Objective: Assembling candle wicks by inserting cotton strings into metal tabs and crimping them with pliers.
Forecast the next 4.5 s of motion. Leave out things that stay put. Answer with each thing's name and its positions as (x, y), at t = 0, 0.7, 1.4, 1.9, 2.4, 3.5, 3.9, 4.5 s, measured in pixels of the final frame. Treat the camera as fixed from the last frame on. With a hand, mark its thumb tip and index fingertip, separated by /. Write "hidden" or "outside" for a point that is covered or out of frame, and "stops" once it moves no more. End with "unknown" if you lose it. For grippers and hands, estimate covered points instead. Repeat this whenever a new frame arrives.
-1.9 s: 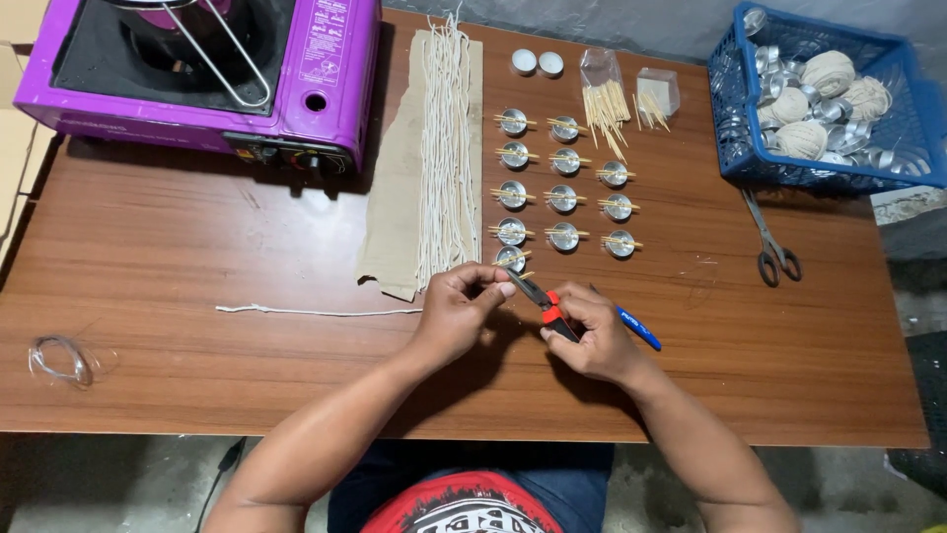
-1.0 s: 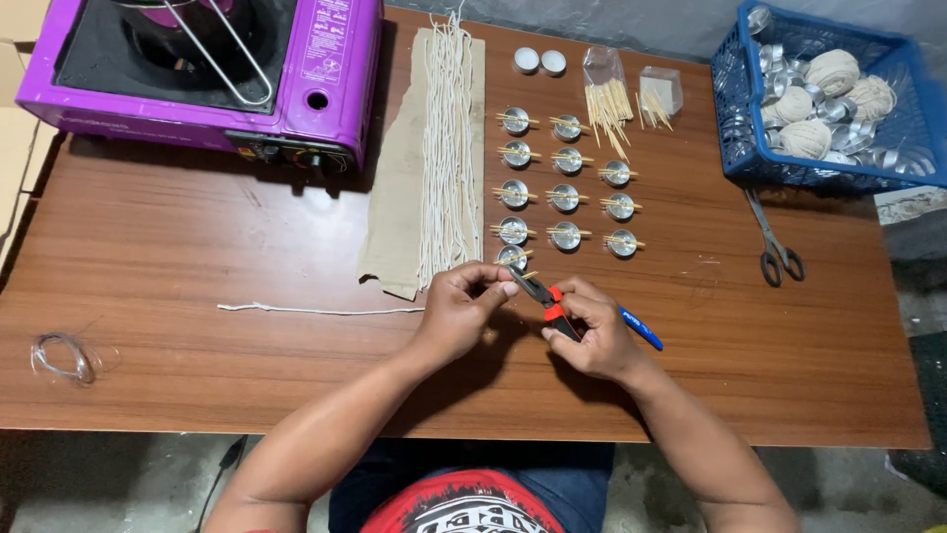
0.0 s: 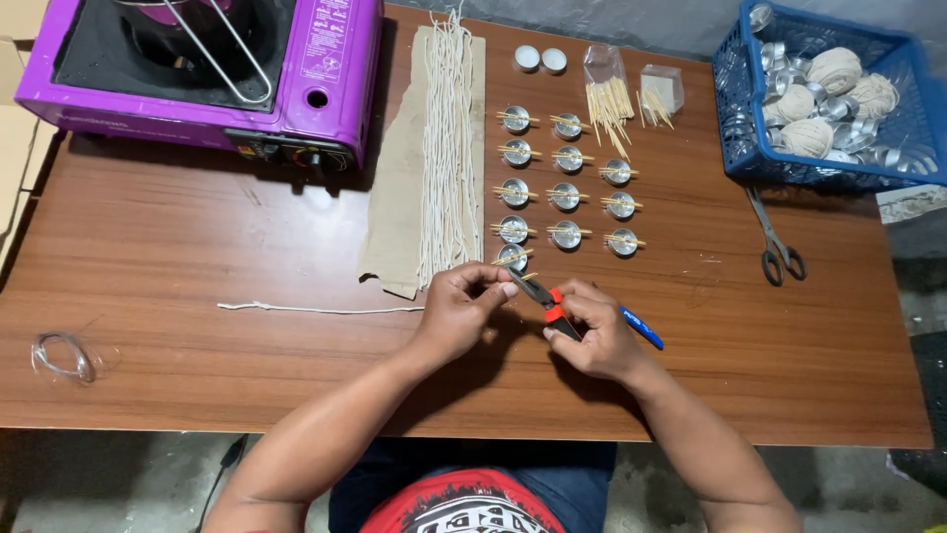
red and black needle-nose pliers: (549, 305) (550, 302) (550, 305) (561, 313) (560, 324) (708, 213) (695, 216) (697, 213)
bound pair of toothpicks: (519, 280) (524, 279) (526, 278) (529, 303) (526, 320) (494, 246) (497, 241) (491, 246)
left hand: (516, 290)/(513, 282) (526, 292)/(511, 270) (517, 286)/(499, 274) (524, 311)/(503, 293) (518, 331)/(500, 305) (488, 253)/(487, 233) (480, 250)/(478, 227) (479, 252)/(479, 229)
right hand: (548, 334)/(568, 333) (546, 332)/(559, 328) (548, 339)/(570, 335) (558, 345)/(573, 335) (563, 342)/(575, 341) (689, 230)/(712, 235) (680, 228)/(703, 233) (680, 230)/(692, 224)

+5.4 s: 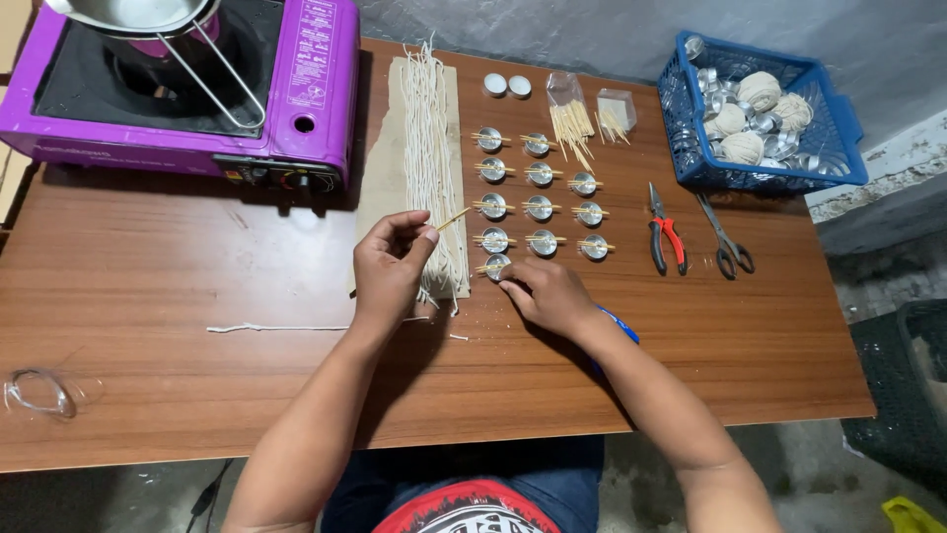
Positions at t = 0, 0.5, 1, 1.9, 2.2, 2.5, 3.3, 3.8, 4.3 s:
bound pair of toothpicks: (453, 219) (455, 222) (497, 275) (522, 274) (521, 273) (523, 275) (524, 280) stops
short white wick piece: (459, 338) (459, 338) (459, 338) (464, 338) (464, 340) (487, 298) (491, 272) (495, 274) (496, 278)
left hand: (434, 233)/(426, 215) (437, 237)/(431, 217) (486, 292)/(489, 262) (454, 342)/(452, 339) (453, 336)/(453, 336) (481, 301)/(481, 296) (491, 280)/(482, 267) (494, 283)/(483, 271) (496, 286)/(483, 273)
right hand: (505, 286)/(502, 277) (524, 282)/(522, 265) (515, 282)/(512, 276) (541, 278)/(539, 269) (540, 277)/(537, 269) (536, 276)/(535, 269) (531, 286)/(532, 282) (535, 294)/(539, 294) (535, 296)/(541, 296)

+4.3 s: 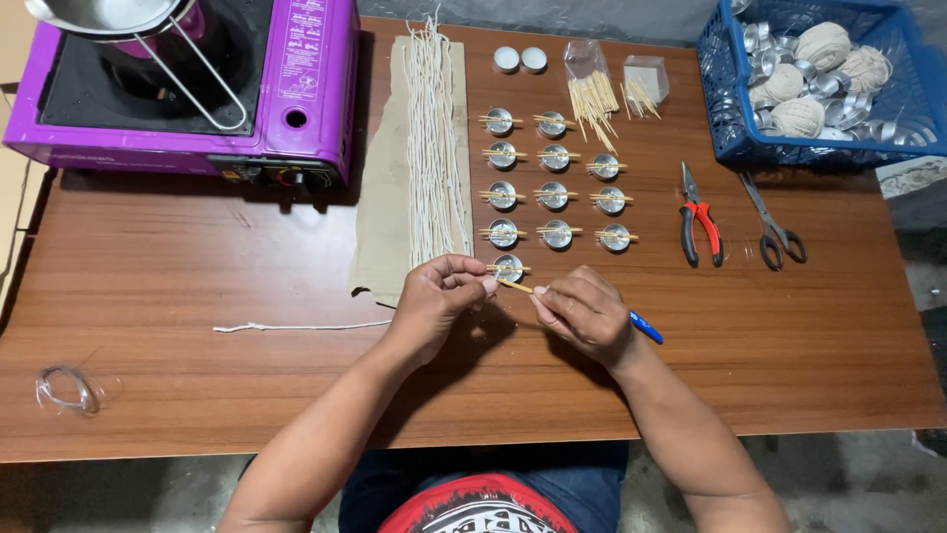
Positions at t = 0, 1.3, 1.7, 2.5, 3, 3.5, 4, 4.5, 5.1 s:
bound pair of toothpicks: (519, 287) (516, 299) (507, 303) (509, 305) (515, 299) (515, 292) (513, 301) stops
short white wick piece: (497, 277) (504, 291) (510, 301) (513, 303) (509, 299) (510, 293) (506, 303) stops
left hand: (496, 286)/(483, 271) (499, 300)/(458, 273) (503, 310)/(466, 282) (503, 311)/(477, 285) (501, 309)/(504, 296) (501, 292)/(503, 290) (503, 309)/(498, 301) (508, 315)/(500, 307) (510, 314)/(504, 308)

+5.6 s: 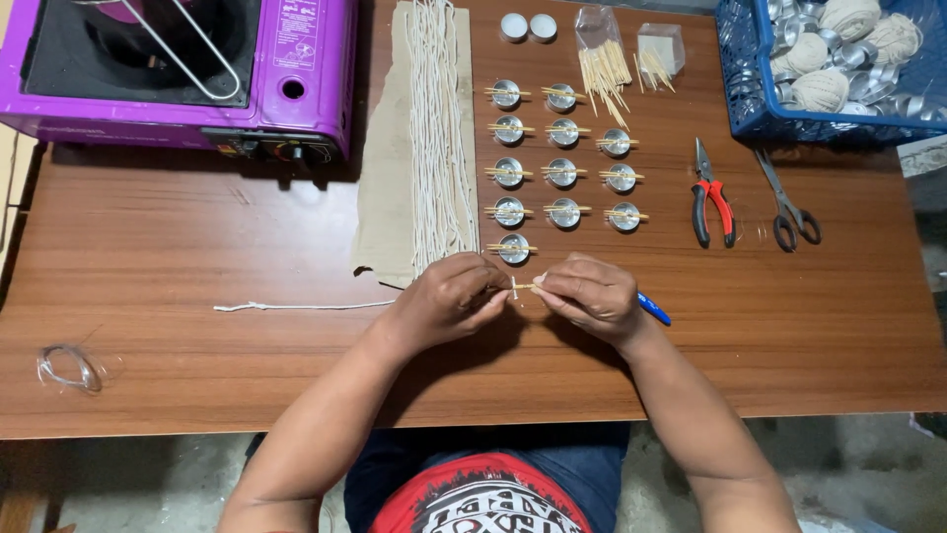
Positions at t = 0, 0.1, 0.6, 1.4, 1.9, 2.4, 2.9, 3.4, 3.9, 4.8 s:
bound pair of toothpicks: (519, 286) (519, 285) (518, 276) (520, 273) (507, 248) (498, 243) (491, 229) (486, 221) (474, 199) (477, 212)
short white wick piece: (515, 287) (514, 287) (517, 277) (517, 275) (504, 251) (495, 243) (489, 231) (482, 224) (471, 202) (474, 216)
blue-handled wire cutters: (651, 308) (651, 308) (651, 308) (651, 308) (651, 308) (615, 300) (695, 286) (711, 293) stops
left hand: (513, 292)/(508, 285) (515, 291)/(510, 285) (507, 281)/(504, 274) (499, 281)/(506, 274) (481, 257)/(493, 251) (474, 248)/(481, 244) (471, 238)/(476, 234) (465, 228)/(472, 226) (455, 210)/(460, 204) (457, 223)/(459, 219)
right hand: (537, 292)/(536, 292) (537, 290)/(537, 290) (540, 279)/(538, 277) (540, 277)/(538, 276) (577, 251)/(576, 247) (601, 309)/(604, 274) (677, 292)/(688, 261) (796, 117)/(801, 107) (789, 44)/(798, 40) (694, 153)/(694, 155)

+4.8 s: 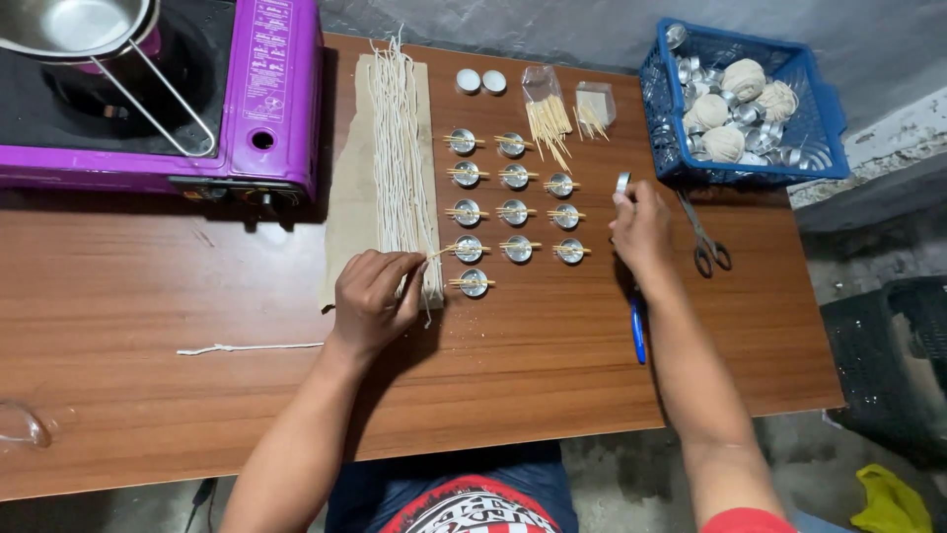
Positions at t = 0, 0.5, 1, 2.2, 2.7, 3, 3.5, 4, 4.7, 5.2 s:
bound pair of toothpicks: (440, 253) (440, 262) (440, 261) (450, 268) (477, 300) (480, 303) (521, 283) stops
short white wick piece: (436, 256) (438, 265) (438, 265) (449, 271) (477, 301) (480, 305) (519, 284) stops
aluminium tealight cup: (623, 184) (645, 195) (568, 263) (519, 287) stops
left hand: (421, 263)/(424, 260) (422, 269)/(424, 267) (424, 270)/(426, 268) (427, 276)/(437, 271) (457, 303)/(467, 281) (461, 307)/(470, 284) (424, 291)/(429, 278) (388, 321)/(391, 312) (365, 346)/(365, 337) (376, 345)/(372, 343)
right hand: (625, 195)/(625, 196) (640, 202)/(649, 202) (563, 279)/(567, 276) (505, 302)/(531, 274) (503, 301)/(504, 292) (503, 303)/(500, 301) (540, 283)/(539, 278) (542, 285)/(540, 279) (551, 294)/(547, 283) (555, 298)/(551, 290)

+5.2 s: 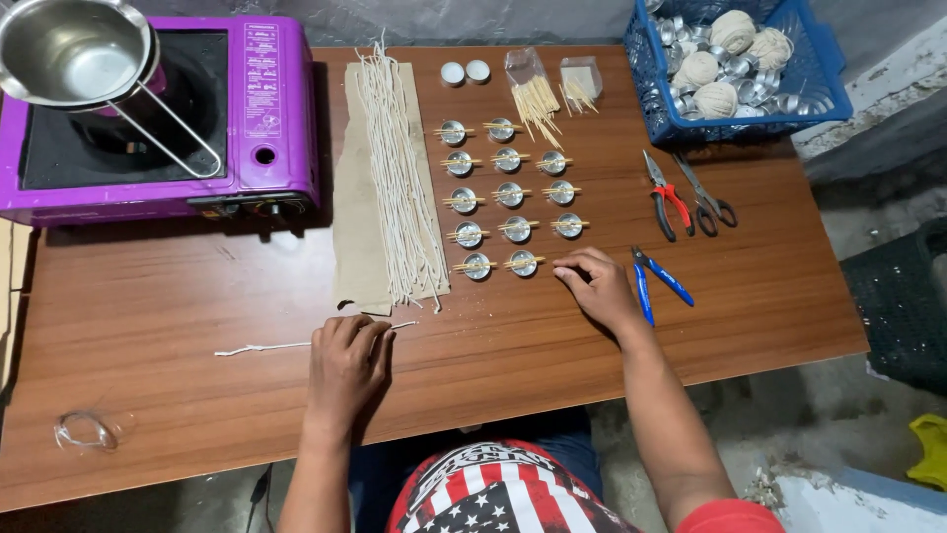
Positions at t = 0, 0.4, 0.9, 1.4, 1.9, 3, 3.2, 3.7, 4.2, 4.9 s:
long knotted white wick string: (315, 342) (321, 343) (325, 343) (327, 345) (330, 356) (343, 354) stops
black-handled scissors: (704, 198) (704, 198) (704, 198) (714, 206) (745, 211) (481, 369) (469, 380) (454, 375) (446, 371) (445, 367)
left hand: (391, 331)/(387, 330) (390, 331)/(387, 333) (394, 332)/(392, 335) (401, 340)/(399, 333) (405, 339)/(400, 339) (419, 339)/(418, 337) stops
right hand: (559, 271)/(554, 263) (750, 207)/(745, 200) (743, 208)/(741, 202) (721, 221)/(726, 193) (737, 235)/(750, 216) (486, 402)/(485, 375) (473, 411)/(473, 387) (454, 402)/(455, 381) (447, 402)/(449, 378) (445, 397)/(446, 376)

